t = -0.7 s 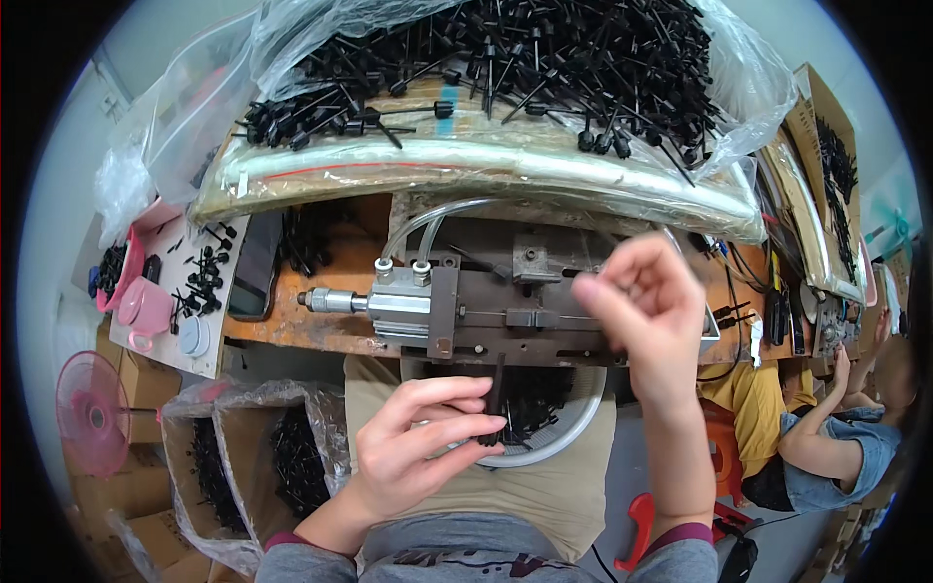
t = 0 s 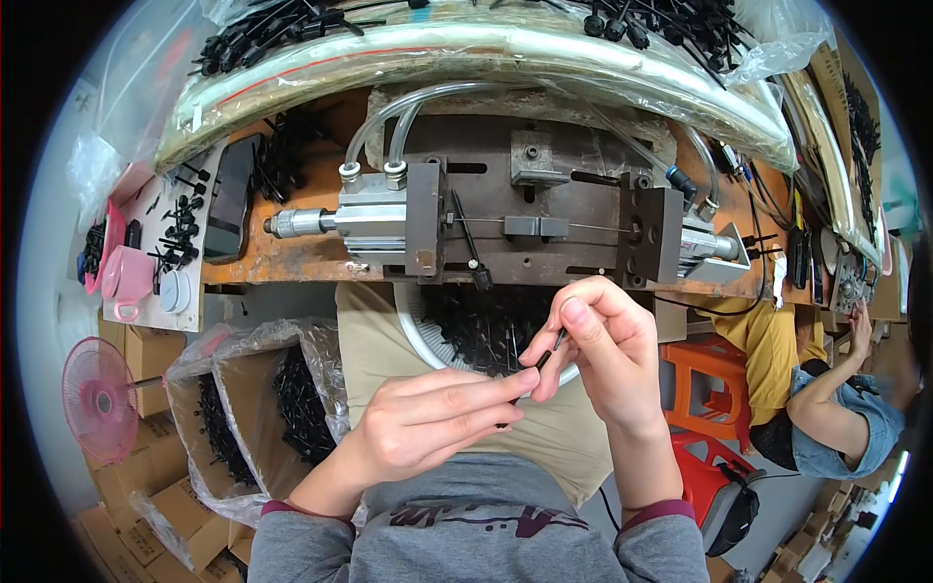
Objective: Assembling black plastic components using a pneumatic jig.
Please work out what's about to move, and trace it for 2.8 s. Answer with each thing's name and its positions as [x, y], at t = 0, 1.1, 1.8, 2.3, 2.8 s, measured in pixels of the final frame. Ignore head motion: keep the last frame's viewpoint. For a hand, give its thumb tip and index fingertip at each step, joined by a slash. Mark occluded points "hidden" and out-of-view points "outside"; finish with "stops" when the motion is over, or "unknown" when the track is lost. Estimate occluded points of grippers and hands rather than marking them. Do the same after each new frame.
black plastic stem component: [532, 376] [535, 374] [425, 379] [372, 372] [346, 373]
left hand: [496, 435]/[511, 406] [498, 435]/[508, 409] [420, 424]/[425, 404] [389, 412]/[370, 397] [369, 391]/[330, 369]
right hand: [573, 304]/[548, 315] [597, 313]/[548, 312] outside outside [523, 277]/[528, 254]

